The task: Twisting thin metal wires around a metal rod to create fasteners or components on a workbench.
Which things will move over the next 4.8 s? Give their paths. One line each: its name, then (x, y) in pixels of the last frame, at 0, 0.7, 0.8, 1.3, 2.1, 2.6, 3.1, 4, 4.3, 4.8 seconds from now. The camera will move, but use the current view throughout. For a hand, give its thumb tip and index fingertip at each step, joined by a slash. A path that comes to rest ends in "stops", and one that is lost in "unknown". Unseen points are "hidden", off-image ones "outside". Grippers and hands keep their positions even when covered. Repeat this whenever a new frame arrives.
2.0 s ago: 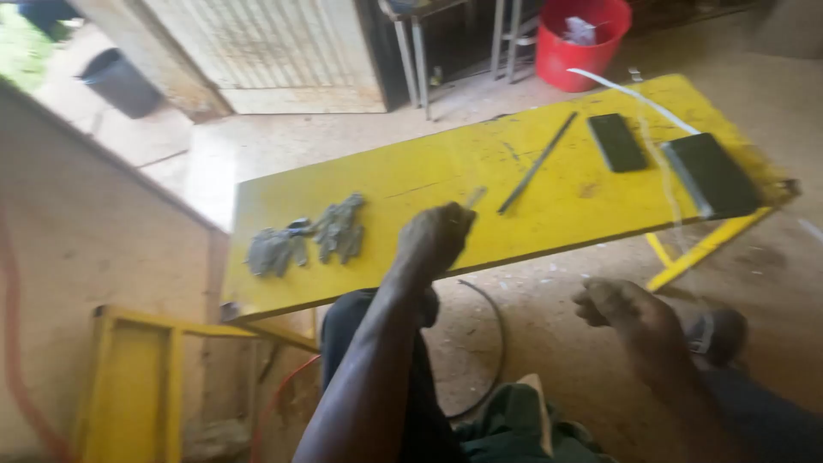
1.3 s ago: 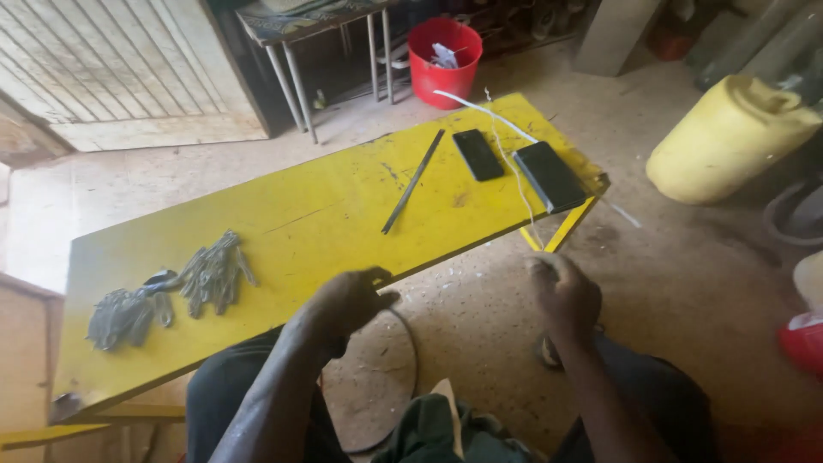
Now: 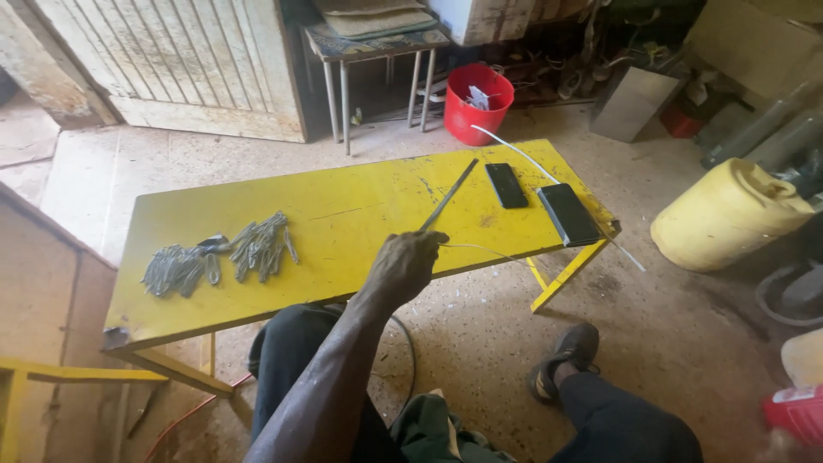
thin metal wire: (553, 302) (503, 320) (510, 318) (526, 304) (454, 316) (504, 310) (505, 319) (500, 302) (462, 318) (481, 318)
left hand: (438, 245)/(445, 238) (454, 317)/(472, 292) (448, 313)/(472, 284) (470, 295)/(481, 295) (430, 268)/(443, 270) (477, 311)/(468, 300) (472, 326)/(454, 340) (449, 273)/(466, 279) (432, 261)/(451, 273) (451, 296)/(463, 277)
right hand: (781, 387)/(781, 381) (492, 316)/(498, 316) (502, 316)/(507, 317) (521, 304)/(531, 324) (449, 331)/(441, 332) (506, 320)/(498, 318) (508, 319)/(511, 335) (508, 315)/(503, 335) (455, 328)/(453, 358) (499, 324)/(502, 356)

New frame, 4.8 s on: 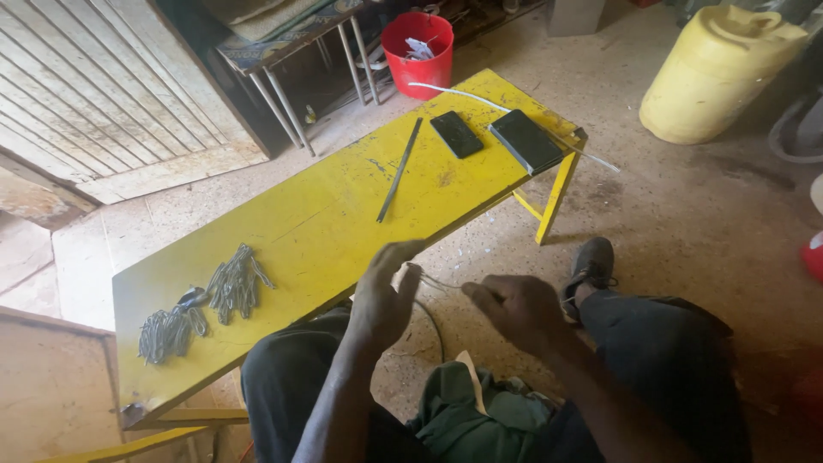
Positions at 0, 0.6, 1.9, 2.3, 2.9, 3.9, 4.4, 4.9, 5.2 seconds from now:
thin metal wire: (442, 284) (467, 286) (430, 286) (427, 279) (426, 281) (463, 266) (442, 261) (431, 260) (461, 271)
left hand: (414, 270)/(423, 246) (449, 304)/(455, 300) (397, 250)/(422, 272) (407, 248)/(435, 245) (369, 237)/(390, 258) (445, 272)/(457, 274) (410, 237)/(436, 236) (368, 223)/(391, 222) (420, 287)/(431, 279)
right hand: (471, 280)/(487, 309) (482, 277)/(508, 297) (443, 285)/(442, 305) (437, 298)/(432, 291) (438, 286)/(449, 315) (477, 264)/(491, 273) (462, 285)/(462, 268) (471, 295)/(460, 279) (505, 270)/(520, 283)

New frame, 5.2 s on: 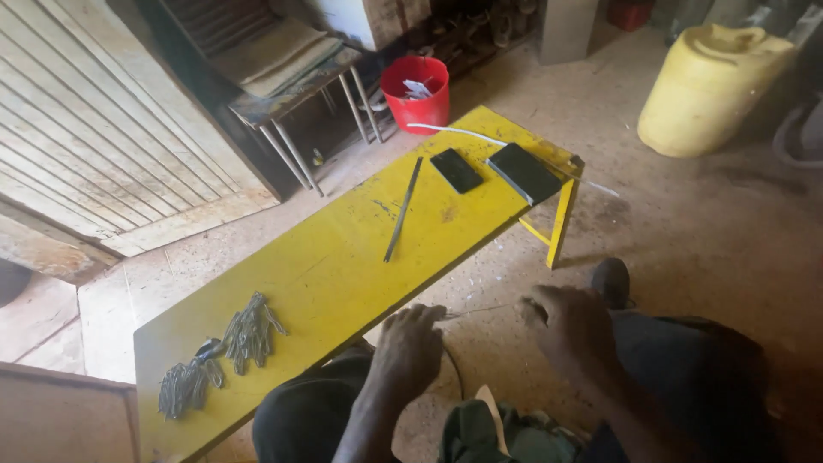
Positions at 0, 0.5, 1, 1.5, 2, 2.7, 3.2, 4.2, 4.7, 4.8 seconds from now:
thin metal wire: (476, 310) (482, 297) (435, 315) (427, 308) (420, 331) (461, 311) (408, 324) (412, 323) (452, 332) (456, 331)
left hand: (436, 329)/(446, 320) (452, 317)/(465, 330) (398, 291)/(420, 311) (377, 287)/(430, 286) (343, 287)/(382, 325) (435, 330)/(448, 328) (382, 288)/(408, 293) (391, 289)/(413, 286) (441, 348)/(443, 346) (441, 353)/(448, 347)
right hand: (520, 307)/(536, 320) (514, 298)/(530, 315) (456, 339)/(452, 331) (458, 343)/(453, 334) (444, 349)/(440, 361) (490, 299)/(506, 312) (431, 369)/(422, 345) (438, 359)/(427, 342) (480, 332)/(483, 341) (483, 327)/(489, 343)

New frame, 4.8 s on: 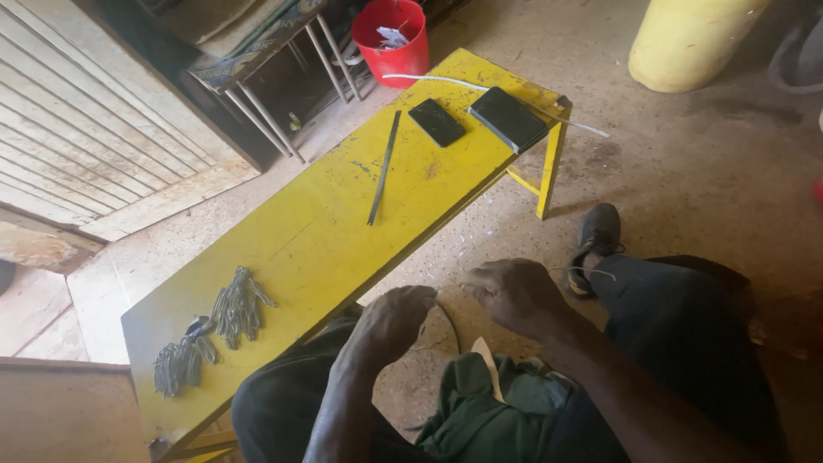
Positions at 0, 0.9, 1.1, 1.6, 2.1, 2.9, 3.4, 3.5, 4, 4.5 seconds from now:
thin metal wire: (442, 288) (397, 276) (404, 277) (418, 286) (413, 284) (461, 288) (421, 265) (409, 273) (407, 287) (414, 312)
left hand: (429, 310)/(436, 304) (379, 257)/(413, 261) (375, 251)/(427, 262) (384, 247)/(413, 270) (399, 264)/(404, 254) (458, 300)/(463, 320) (384, 264)/(417, 269) (386, 265)/(422, 260) (375, 266)/(431, 278) (377, 259)/(411, 288)
right hand: (468, 282)/(476, 297) (419, 323)/(402, 292) (422, 325)/(406, 289) (435, 313)/(441, 320) (465, 290)/(463, 299) (476, 264)/(481, 292) (454, 282)/(451, 307) (458, 281)/(455, 307) (454, 294)/(444, 319) (420, 335)/(427, 347)

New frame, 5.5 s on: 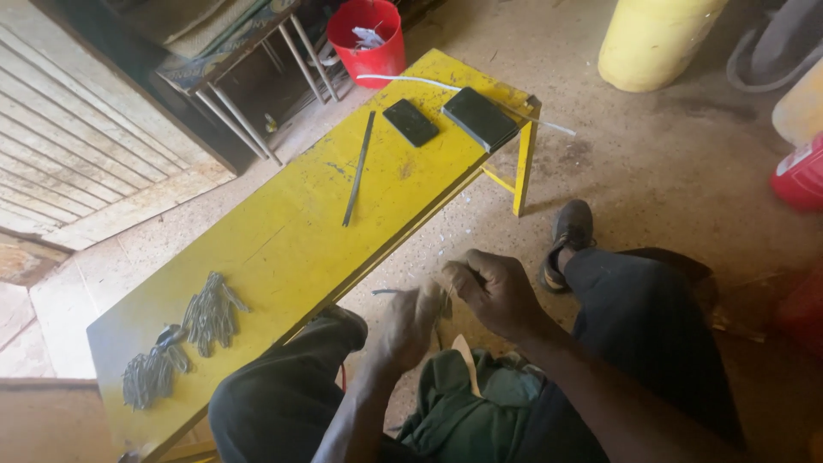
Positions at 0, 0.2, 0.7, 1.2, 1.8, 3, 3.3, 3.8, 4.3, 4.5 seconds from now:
thin metal wire: (444, 296) (459, 297) (439, 299) (435, 282) (370, 254) hidden hidden hidden hidden hidden
left hand: (432, 281)/(450, 313) (470, 315)/(458, 334) (445, 303)/(437, 323) (456, 280)/(441, 264) (385, 252)/(383, 277) (233, 282)/(180, 296) (222, 306)/(197, 308) (186, 326)/(133, 367) (181, 310)/(190, 317) (194, 312)/(199, 322)
right hand: (450, 266)/(464, 289) (459, 269)/(467, 289) (448, 275)/(449, 292) (455, 267)/(442, 297) (453, 276)/(451, 296) (433, 298)/(436, 311) (428, 312)/(428, 317) (424, 312)/(422, 315) (432, 313)/(430, 317) (432, 313)/(431, 316)

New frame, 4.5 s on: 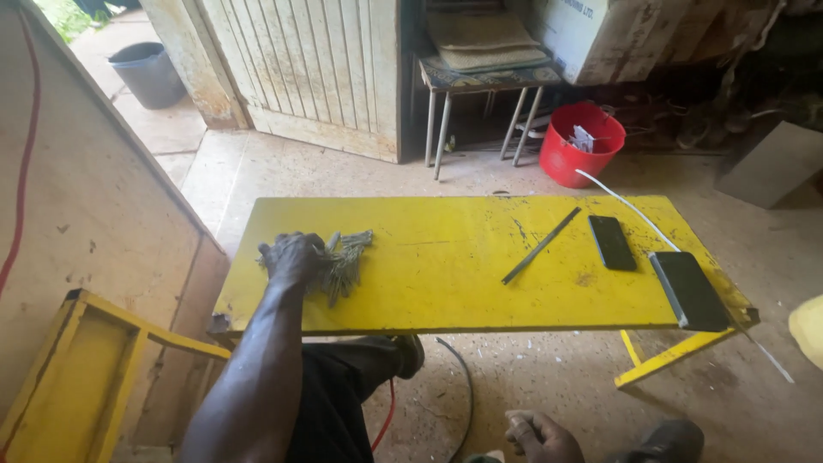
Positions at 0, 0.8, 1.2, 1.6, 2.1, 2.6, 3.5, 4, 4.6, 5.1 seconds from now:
long gray-white cable: (679, 251) (679, 251) (679, 251) (679, 251) (684, 252) (725, 279) (535, 325) (526, 338) (516, 335) (516, 335)
small black and white plug: hidden hidden (463, 258) (582, 278) stops
left hand: (333, 248)/(328, 258) (314, 198)/(300, 214) (470, 257)/(449, 272) (532, 254)/(519, 255) (550, 294)/(548, 294) (545, 328)/(542, 337) (494, 258)/(505, 255) (436, 230)/(443, 226) (436, 227)/(437, 227) (426, 230)/(438, 218)
right hand: (517, 415)/(508, 416) (513, 421)/(506, 417) (513, 416)/(504, 422) (594, 399)/(590, 404) (738, 359)/(768, 346) (731, 356)/(730, 357) outside unknown

